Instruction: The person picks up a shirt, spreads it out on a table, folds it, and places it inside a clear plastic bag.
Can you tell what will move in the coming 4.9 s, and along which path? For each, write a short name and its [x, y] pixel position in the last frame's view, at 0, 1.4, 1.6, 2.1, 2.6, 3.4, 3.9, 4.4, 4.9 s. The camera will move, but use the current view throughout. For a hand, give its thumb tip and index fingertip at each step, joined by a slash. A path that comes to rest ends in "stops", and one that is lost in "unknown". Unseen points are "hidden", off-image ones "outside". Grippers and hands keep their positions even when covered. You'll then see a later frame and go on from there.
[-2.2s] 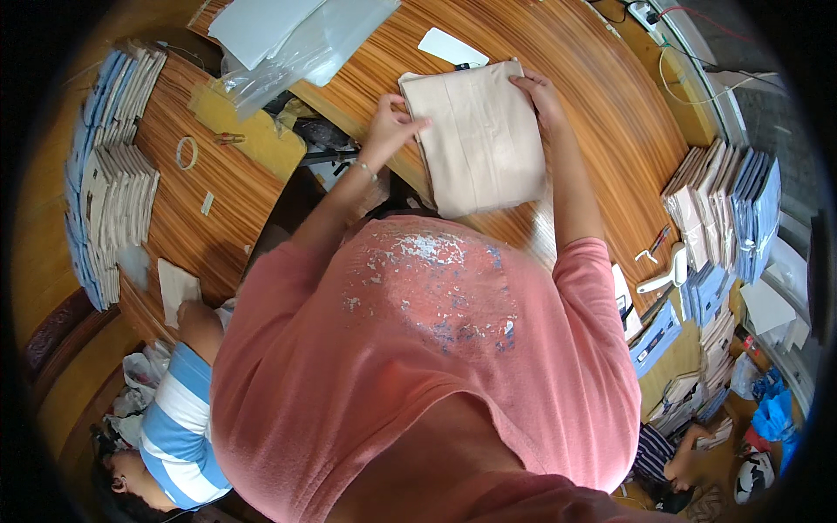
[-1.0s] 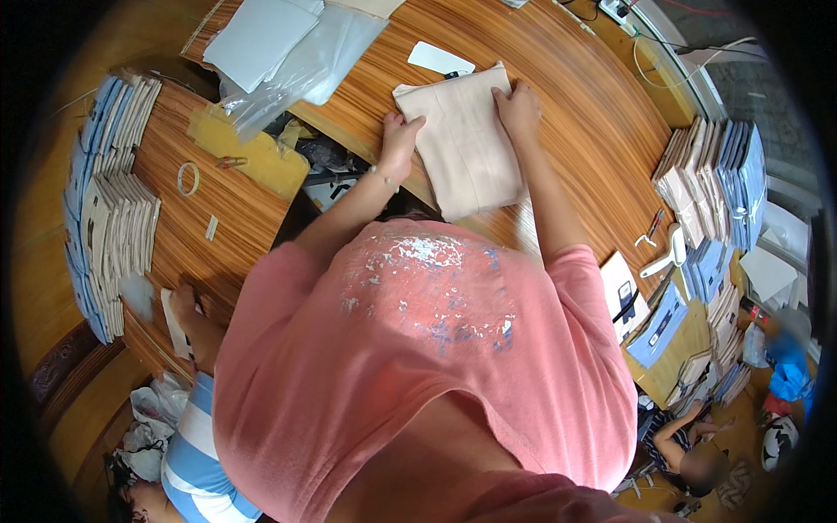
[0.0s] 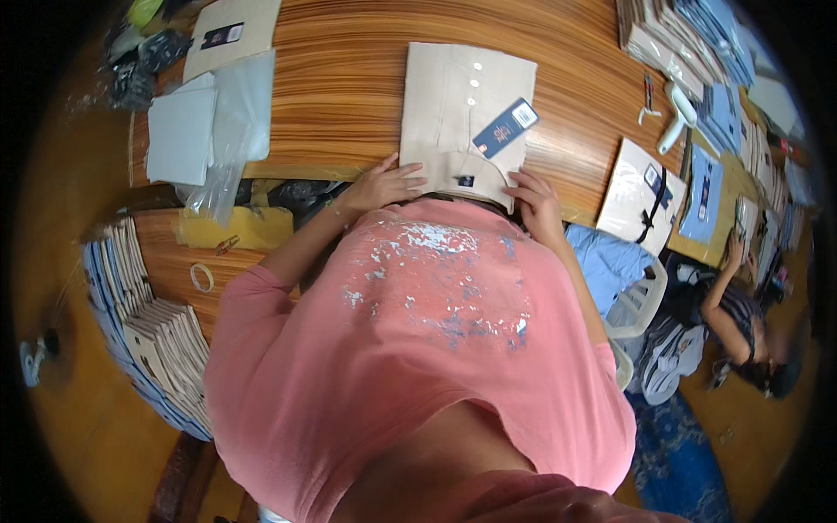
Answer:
folded beige shirt with tag: [464, 124] [467, 102] [469, 102] [465, 113] [466, 116] [463, 114] [462, 124] [462, 125] [448, 97]
left hand: [400, 187]/[418, 188] [425, 130]/[417, 116] [423, 134]/[414, 119] [417, 141]/[407, 128] [411, 140]/[405, 127] [402, 183]/[396, 173] [446, 192]/[454, 181] [319, 135]/[306, 114] [240, 145]/[232, 142]
right hand: [526, 201]/[513, 189] [526, 139]/[524, 133] [526, 143]/[529, 141] [526, 140]/[523, 144] [520, 146]/[521, 143] [504, 185]/[510, 175] [519, 111]/[527, 107] [516, 93]/[516, 82] [327, 149]/[316, 141]

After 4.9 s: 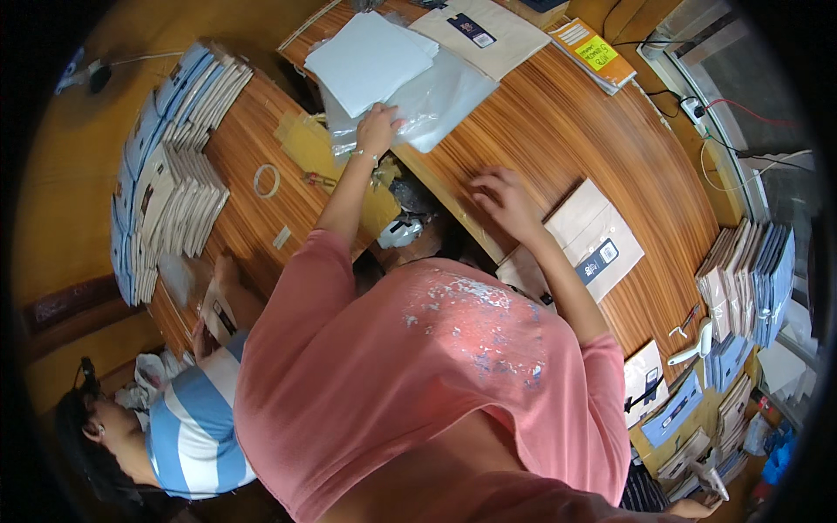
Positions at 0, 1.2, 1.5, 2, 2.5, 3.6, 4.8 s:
clear plastic bag: [399, 107] [395, 104] [400, 106] [400, 108] [400, 109] [390, 96] [419, 48]
left hand: [402, 121]/[397, 112] [404, 97]/[400, 101] [401, 92]/[397, 93] [411, 90]/[419, 83] [400, 101]/[399, 97] [373, 64]/[364, 74] outside
right hand: [480, 196]/[478, 183] [414, 144]/[413, 120] [414, 145]/[411, 123] [418, 147]/[414, 123] [417, 144]/[407, 117] [403, 139]/[413, 131] [395, 130]/[397, 101]

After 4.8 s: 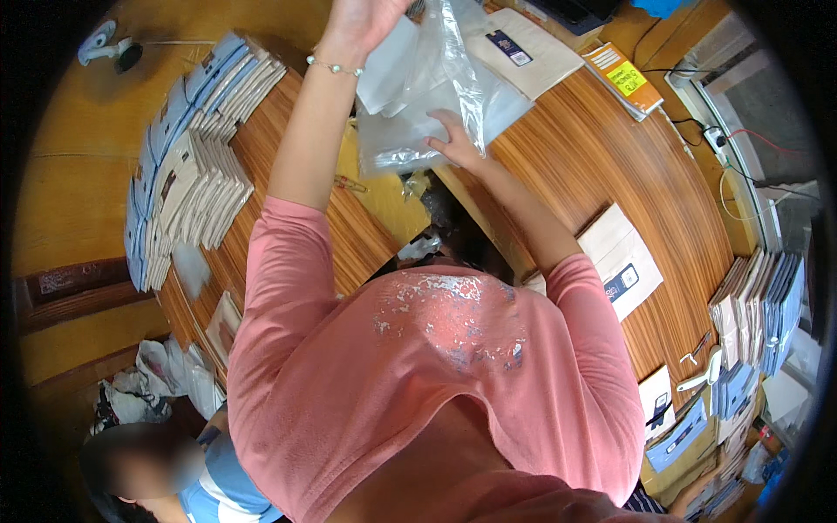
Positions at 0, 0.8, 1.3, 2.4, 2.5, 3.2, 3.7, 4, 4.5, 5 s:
folded beige shirt with tag: [611, 263] [611, 263] [611, 263] [611, 263] [611, 263] [611, 263] [611, 263] [611, 263] [611, 263] [596, 276]
clear plastic bag: [447, 65] [659, 157] [674, 161] [677, 177] [676, 178] [654, 166] [651, 201] [647, 199] [647, 201] [635, 215]
left hand: outside [655, 66]/[655, 75] [670, 81]/[669, 92] [658, 108]/[650, 95] [652, 114]/[647, 97] [637, 137]/[643, 129] [609, 178]/[610, 180] [599, 191]/[594, 187] [596, 201]/[594, 194] [573, 221]/[576, 213]
right hand: [416, 147]/[418, 118] [728, 184]/[721, 177] [716, 191]/[714, 188] [720, 201]/[740, 202] [717, 202]/[737, 202] [647, 203]/[624, 192] [660, 252]/[657, 248] [648, 255]/[646, 257] [647, 262]/[645, 260] [631, 284]/[628, 279]

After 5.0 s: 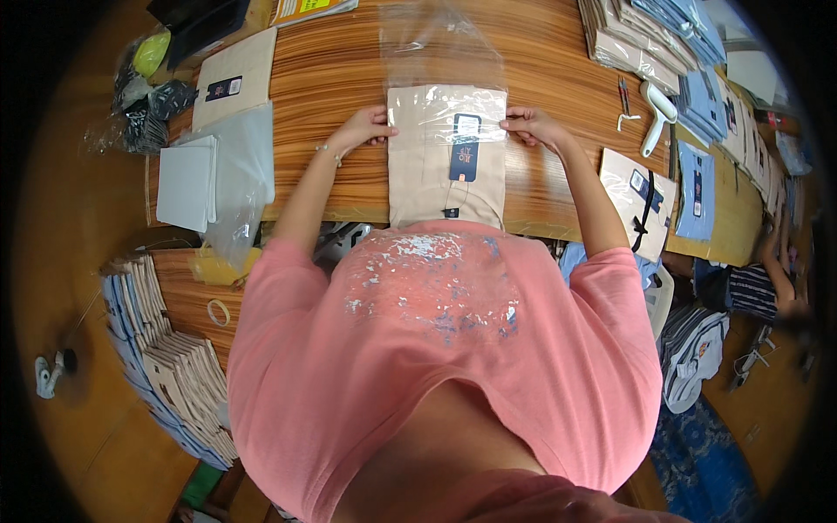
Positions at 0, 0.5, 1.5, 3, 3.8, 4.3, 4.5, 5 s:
folded beige shirt with tag: [447, 154] [446, 156] [446, 155] [440, 102] [458, 83] [459, 92] [457, 88] [454, 78]
clear plastic bag: [445, 68] [440, 86] [446, 142] [440, 111] [459, 93] [461, 103] [460, 98] [457, 88]
left hand: [397, 129]/[400, 118] [401, 136]/[400, 128] [397, 209]/[399, 199] [439, 183]/[446, 136] [468, 192]/[480, 186] [451, 171]/[459, 159] [453, 170]/[458, 154] [464, 158]/[455, 132]
right hand: [501, 123]/[499, 121] [508, 128]/[506, 130] [502, 207]/[504, 191] [477, 158]/[476, 143] [505, 138]/[509, 123] [474, 150]/[468, 144] [475, 139]/[471, 133] [471, 119]/[451, 97]

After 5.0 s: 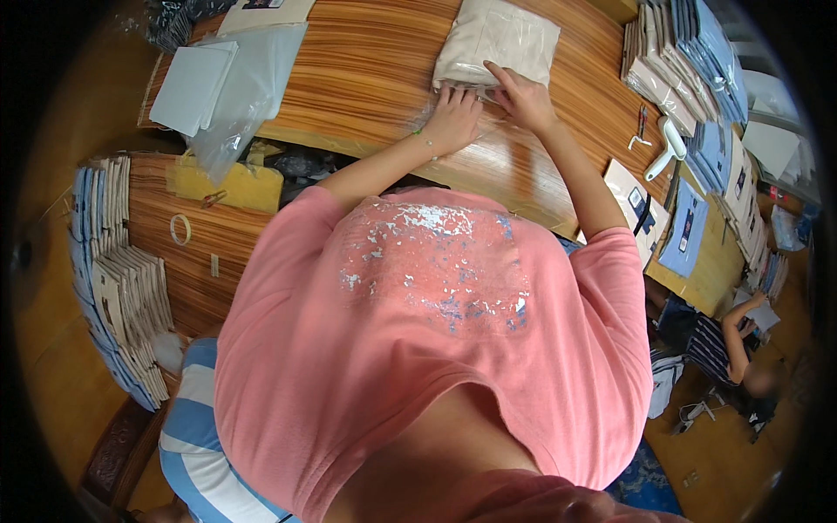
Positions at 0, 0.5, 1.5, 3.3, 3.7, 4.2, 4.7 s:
folded beige shirt with tag: [498, 47] [496, 55] [490, 75] stops
clear plastic bag: [494, 60] [491, 68] [484, 88] [486, 84] [483, 85] [484, 85] [492, 71]
left hand: [479, 127]/[477, 101] [464, 145]/[463, 123] [483, 123]/[503, 111] [480, 126]/[501, 112] [407, 105]/[420, 99] [410, 117]/[421, 108] [425, 73]/[425, 79]
right hand: [498, 92]/[487, 65] [485, 103]/[485, 74] [428, 144]/[426, 137] [511, 187]/[510, 172] [523, 156]/[523, 148] [519, 159]/[516, 147] [533, 121]/[529, 124]

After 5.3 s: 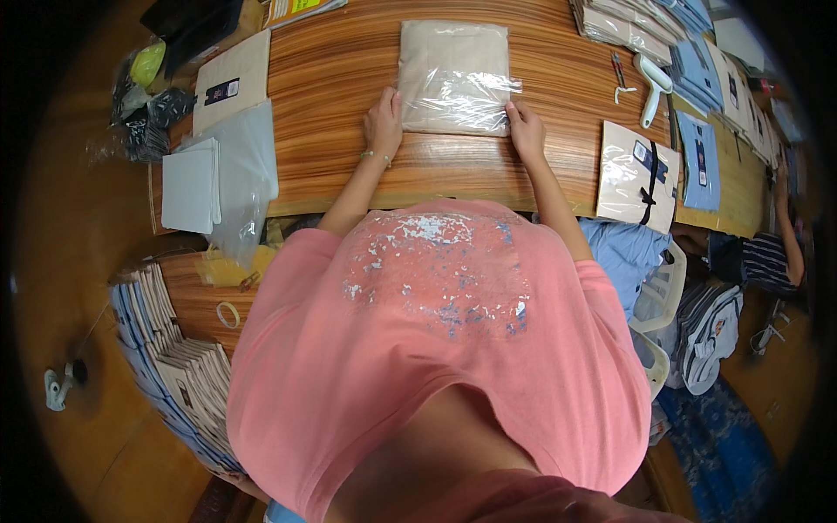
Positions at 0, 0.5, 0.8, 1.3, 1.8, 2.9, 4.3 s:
folded beige shirt with tag: [454, 77] [453, 76] [454, 76] [454, 75] [455, 67] [467, 100] [430, 122]
clear plastic bag: [454, 80] [453, 78] [454, 77] [454, 77] [455, 68] [467, 100] [432, 124]
left hand: [398, 94]/[395, 98] [401, 95]/[393, 93] [403, 95]/[398, 90] [402, 95]/[405, 78] [405, 115]/[412, 83] [461, 75]/[459, 53] [417, 65]/[407, 45]
right hand: [508, 103]/[508, 109] [503, 102]/[508, 107] [505, 105]/[511, 93] [500, 109]/[509, 88] [497, 125]/[493, 108] [467, 70]/[477, 49] [449, 74]/[454, 56]

